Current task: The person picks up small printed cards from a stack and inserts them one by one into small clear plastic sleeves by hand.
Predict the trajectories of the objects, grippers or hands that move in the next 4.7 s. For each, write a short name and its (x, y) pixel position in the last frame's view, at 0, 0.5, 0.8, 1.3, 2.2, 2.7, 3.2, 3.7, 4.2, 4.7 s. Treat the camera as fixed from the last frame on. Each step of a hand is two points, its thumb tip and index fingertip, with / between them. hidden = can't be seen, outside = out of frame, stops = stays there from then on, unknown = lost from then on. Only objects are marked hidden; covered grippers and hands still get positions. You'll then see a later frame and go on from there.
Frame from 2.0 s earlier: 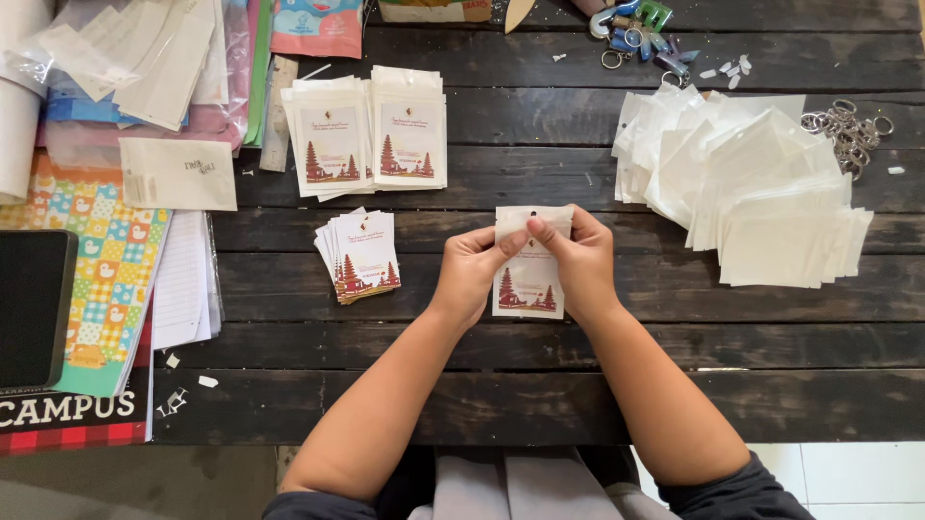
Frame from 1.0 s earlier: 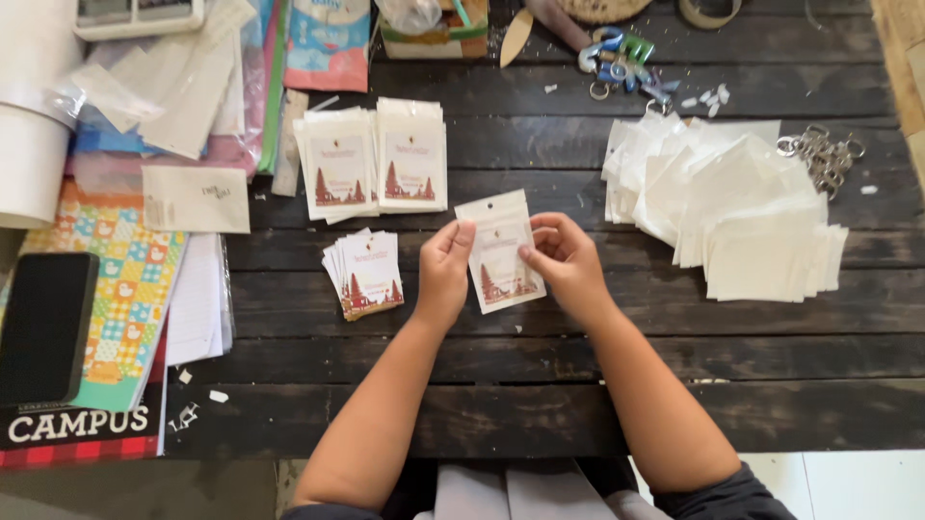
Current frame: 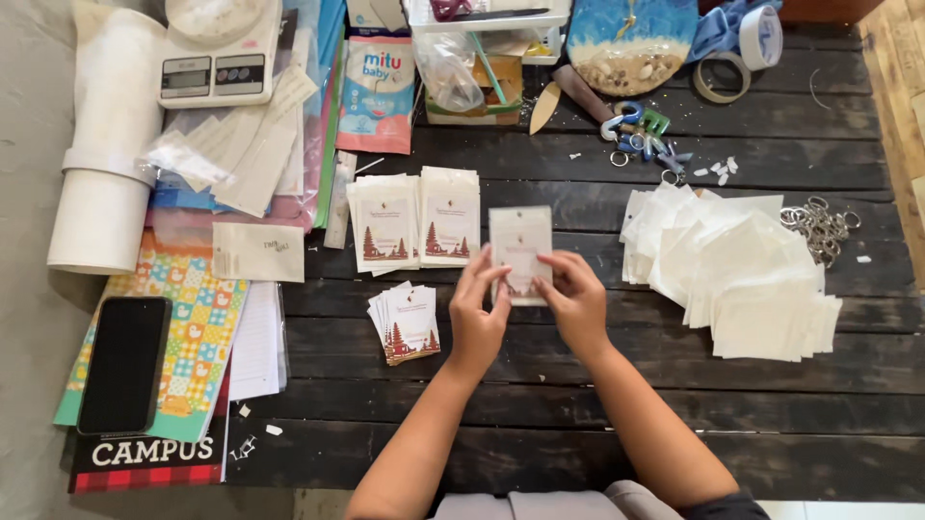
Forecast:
clear sleeve with printed card inside: (522, 256) (385, 224) stops
small clear plastic sleeve: hidden hidden hidden hidden (789, 329) (779, 340) (661, 341) (537, 342) stops
left hand: (502, 286)/(507, 270) (374, 248)/(371, 230) (378, 249)/(374, 227) (451, 317)/(459, 298) (753, 333)/(781, 315) (749, 326)/(771, 308) (649, 351)/(662, 343) (523, 367)/(527, 360) (505, 366)/(509, 355) (399, 345)/(392, 323)
right hand: (535, 279)/(542, 256) (395, 253)/(399, 226) (393, 252)/(397, 224) (499, 309)/(502, 282) (762, 346)/(829, 340) (811, 353)/(823, 353) (689, 343)/(729, 333) (557, 353)/(566, 338) (562, 352)/(560, 343) (433, 337)/(442, 313)

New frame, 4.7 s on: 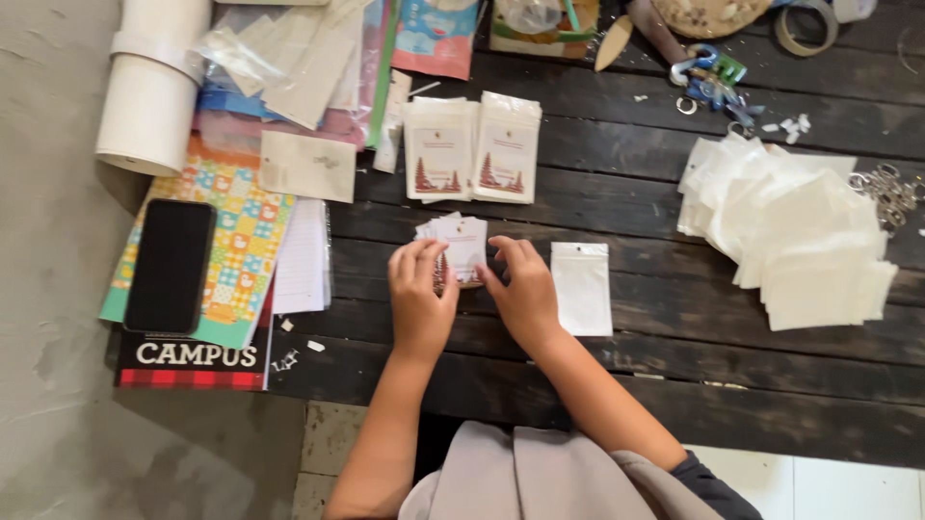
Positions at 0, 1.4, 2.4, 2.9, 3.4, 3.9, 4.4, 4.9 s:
small clear plastic sleeve: (581, 289) (581, 289) (589, 291) (588, 278) (599, 276) (581, 276) stops
printed card with red temple design: (461, 251) (614, 253) (622, 262) (635, 277) (634, 274) (629, 277) (634, 284) (640, 292)
left hand: (447, 270)/(445, 246) (449, 278)/(458, 266) (587, 256)/(589, 250) (590, 240)/(591, 220) (601, 238)/(600, 223) (586, 212)/(615, 219) (599, 216)/(633, 237) (593, 222)/(622, 233)
right hand: (481, 267)/(493, 242) (612, 271)/(653, 219) (636, 261)/(650, 232) (642, 264)/(637, 251) (609, 245)/(618, 230) (615, 248)/(619, 247) (626, 240)/(621, 246) (618, 265)/(620, 257)

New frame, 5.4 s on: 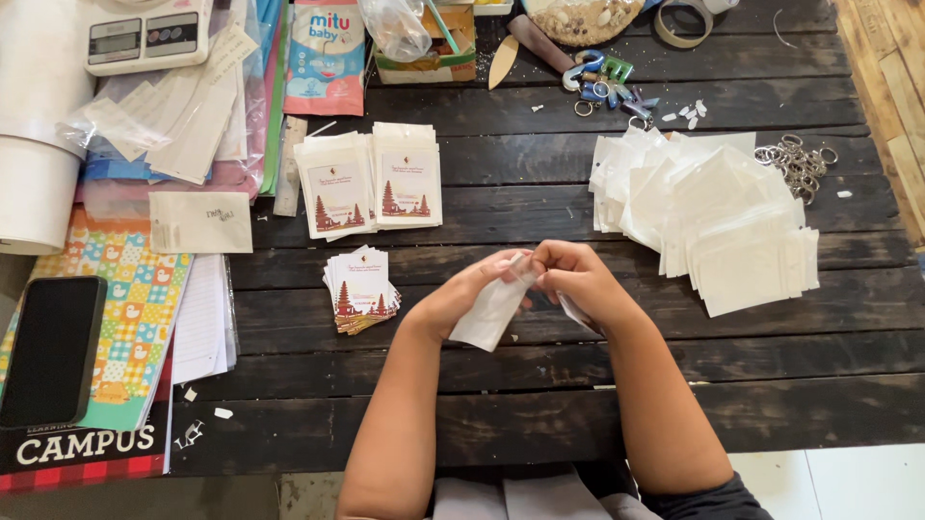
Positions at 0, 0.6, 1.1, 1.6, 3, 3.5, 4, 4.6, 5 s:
printed card with red temple design: (577, 308) (590, 282) (559, 238) (547, 234) (558, 247) (561, 247) (561, 248) (544, 254) (545, 261)
left hand: (514, 257)/(540, 256) (489, 252)/(529, 243) (474, 254)/(523, 240) (495, 263)/(535, 262) (507, 267)/(544, 258) (510, 265)/(546, 261) (509, 267)/(544, 261) (505, 267)/(546, 266) (508, 264)/(554, 279)
right hand: (532, 284)/(534, 280) (590, 209)/(557, 232) (574, 242)/(587, 217) (564, 231)/(578, 203) (574, 237)/(587, 214) (577, 238)/(590, 217) (577, 238)/(590, 217) (559, 241)/(567, 223) (561, 248)/(563, 232)

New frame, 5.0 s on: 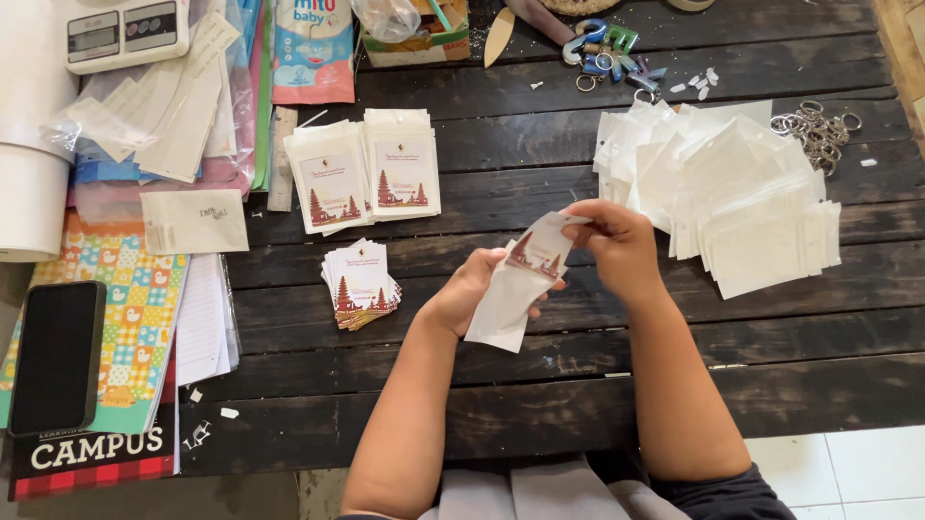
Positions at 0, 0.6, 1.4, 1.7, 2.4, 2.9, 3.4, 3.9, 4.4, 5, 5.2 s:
printed card with red temple design: (546, 244) (538, 227) (536, 238) (531, 244) (525, 243) (515, 266) (510, 287) (510, 294) (517, 292) (515, 296) (517, 302)
left hand: (508, 249)/(555, 263) (499, 236)/(549, 243) (499, 232)/(559, 258) (498, 228)/(555, 256) (495, 225)/(547, 240) (485, 226)/(540, 226) (489, 224)/(540, 213) (491, 223)/(539, 213) (490, 221)/(544, 215) (485, 223)/(532, 214) (484, 222)/(529, 212)
right hand: (562, 230)/(564, 214) (544, 232)/(562, 192) (559, 223)/(552, 210) (555, 227)/(546, 216) (546, 219)/(547, 207) (530, 236)/(526, 229) (527, 256)/(521, 251) (523, 258)/(515, 257) (524, 260)/(516, 250) (526, 264)/(517, 259) (523, 267)/(520, 264)

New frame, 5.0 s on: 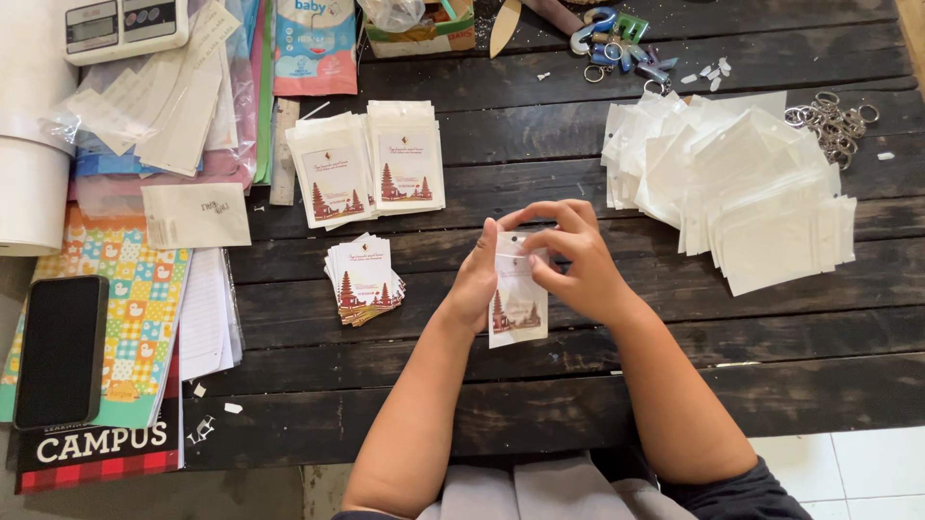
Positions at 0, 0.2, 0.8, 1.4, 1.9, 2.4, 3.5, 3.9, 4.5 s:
small clear plastic sleeve: (519, 290) (521, 291) (521, 269) (529, 266) (525, 265) (527, 266) (517, 221) (467, 194) (333, 165)
printed card with red temple design: (519, 295) (521, 300) (521, 278) (529, 276) (525, 274) (527, 276) (517, 232) (465, 204) (335, 174)
left hand: (489, 220)/(537, 211) (488, 219)/(533, 209) (525, 231)/(525, 226) (529, 229)/(525, 232) (511, 224)/(520, 228) (504, 215)/(518, 225) (481, 216)/(466, 197) (405, 204)/(404, 197) (342, 217)/(312, 190)
right hand: (531, 261)/(522, 256) (527, 265)/(524, 262) (532, 235)/(556, 190) (519, 232)/(532, 220) (553, 207)/(540, 227) (557, 203)/(538, 220) (550, 213)/(562, 203) (486, 213)/(490, 190) (366, 158)/(364, 145)

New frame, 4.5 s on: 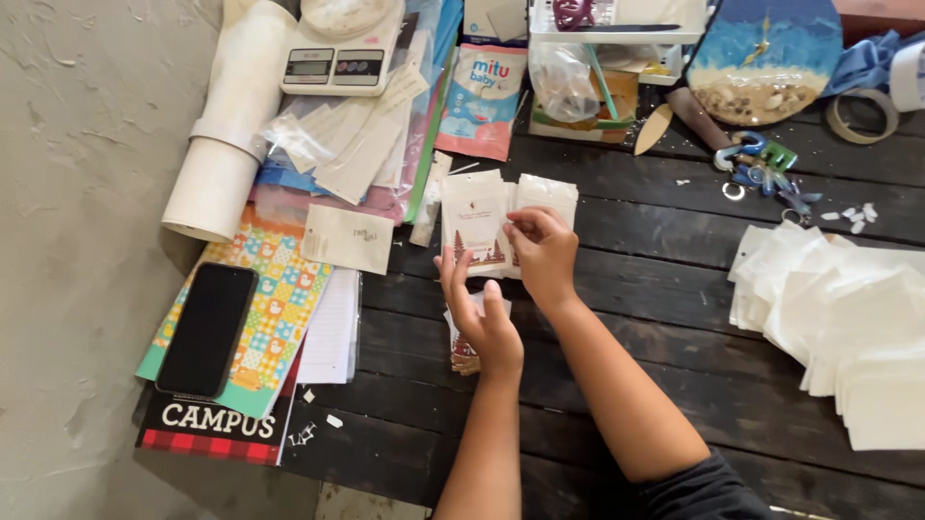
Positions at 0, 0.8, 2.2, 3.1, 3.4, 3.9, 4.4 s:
small clear plastic sleeve: hidden hidden (880, 412) (626, 419) stops
left hand: (490, 281)/(469, 251) (510, 280)/(505, 255) (884, 500)/(885, 467) (601, 435)/(605, 416) (598, 440)/(599, 418) (595, 430)/(604, 420) (589, 433)/(602, 423)
right hand: (508, 226)/(512, 215) (537, 259)/(546, 261) outside (656, 387)/(659, 372) (638, 376)/(633, 367) (641, 373)/(643, 360) (658, 370)/(654, 367)

